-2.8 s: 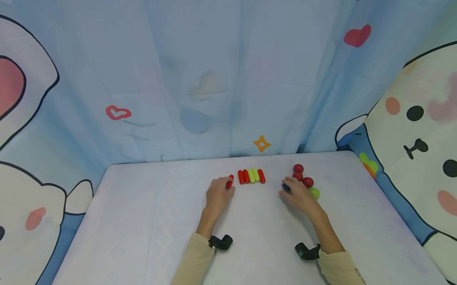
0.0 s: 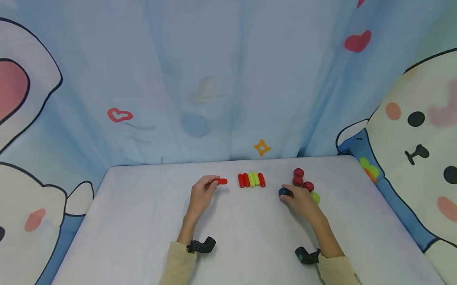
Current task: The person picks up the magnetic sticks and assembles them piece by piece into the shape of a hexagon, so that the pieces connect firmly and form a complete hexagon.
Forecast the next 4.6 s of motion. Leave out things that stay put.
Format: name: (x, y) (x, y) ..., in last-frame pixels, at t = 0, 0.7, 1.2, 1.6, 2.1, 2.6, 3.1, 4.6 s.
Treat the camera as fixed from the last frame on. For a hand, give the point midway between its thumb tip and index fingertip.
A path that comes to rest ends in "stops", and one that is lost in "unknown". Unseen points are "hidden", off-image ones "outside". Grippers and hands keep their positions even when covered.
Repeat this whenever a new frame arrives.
red magnetic stick: (220, 181) (217, 178) (219, 180) (221, 182) (225, 187) (229, 190) (232, 191) (233, 198)
dark blue magnetic ball: (283, 192) (281, 184) (278, 181) (273, 182) (269, 181) (259, 186) (251, 191) (247, 195)
left hand: (232, 179) (229, 176) (232, 178) (234, 179) (237, 184) (241, 187) (244, 188) (250, 196)
right hand: (292, 190) (291, 182) (287, 179) (284, 178) (279, 179) (269, 185) (261, 190) (259, 194)

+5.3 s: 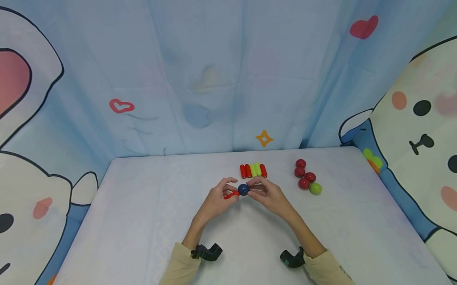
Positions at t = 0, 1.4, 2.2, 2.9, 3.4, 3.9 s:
red magnetic stick: (231, 195) (224, 193) (218, 193) hidden hidden hidden
dark blue magnetic ball: (243, 189) (233, 187) (225, 190) (221, 193) stops
left hand: (251, 187) (249, 185) (243, 188) (239, 191) stops
right hand: (259, 188) (263, 185) (264, 184) (269, 181) (274, 172) (275, 167)

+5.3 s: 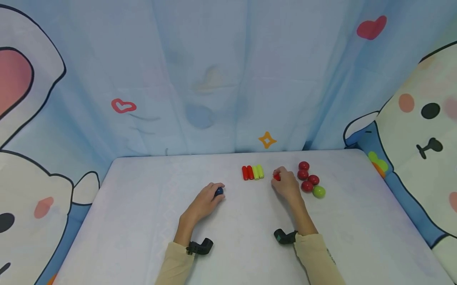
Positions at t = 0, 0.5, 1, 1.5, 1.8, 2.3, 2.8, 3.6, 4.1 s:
red magnetic stick: (277, 177) (269, 169) (246, 179) (232, 190) (230, 190) (227, 189) (224, 198) (224, 192) (223, 191)
right hand: (284, 176) (283, 167) (262, 175) (247, 186) (246, 187) (248, 184) (255, 180) (261, 175) (268, 172)

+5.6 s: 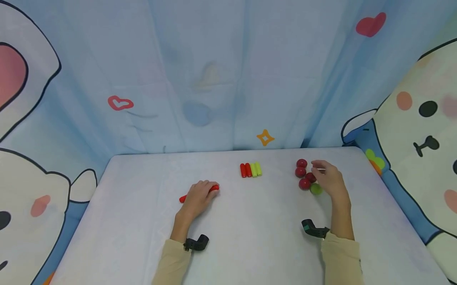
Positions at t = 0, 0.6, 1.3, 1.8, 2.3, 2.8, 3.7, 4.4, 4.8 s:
red magnetic stick: (184, 199) (183, 199) (182, 199) (183, 199) (183, 200) hidden hidden (195, 190) (190, 191)
red magnetic stick: (214, 188) (212, 188) (212, 188) (212, 188) (213, 189) (217, 190) (223, 193) (223, 192) (219, 190)
lime green magnetic ball: (316, 188) (316, 188) (316, 189) (308, 165) (291, 155) (266, 163) (237, 188) (233, 192) (227, 190)
left hand: (231, 187) (229, 187) (229, 187) (229, 187) (231, 189) (234, 190) (239, 195) (240, 192) (235, 189)
right hand: (321, 164) (327, 180) (328, 186) (319, 161) (303, 152) (279, 160) (249, 184) (246, 187) (251, 183)

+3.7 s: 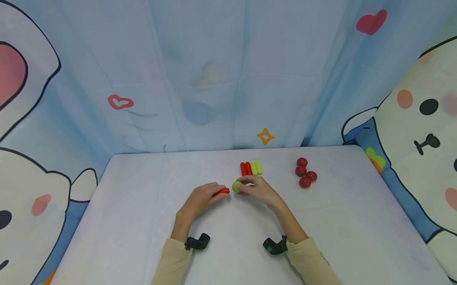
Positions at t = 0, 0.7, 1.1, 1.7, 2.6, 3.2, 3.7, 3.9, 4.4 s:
red magnetic stick: hidden (195, 189) (190, 190) (183, 195) (179, 196) stops
red magnetic stick: (224, 192) (224, 191) (219, 188) (213, 186) hidden hidden hidden hidden hidden
lime green magnetic ball: (237, 187) (234, 191) (228, 189) (220, 185) (216, 187) stops
left hand: (239, 194) (240, 191) (235, 188) (228, 186) (228, 182) (232, 184) stops
right hand: (249, 183) (247, 186) (251, 182) (266, 173) (280, 167) (284, 165) (283, 165) (281, 164) (274, 163)

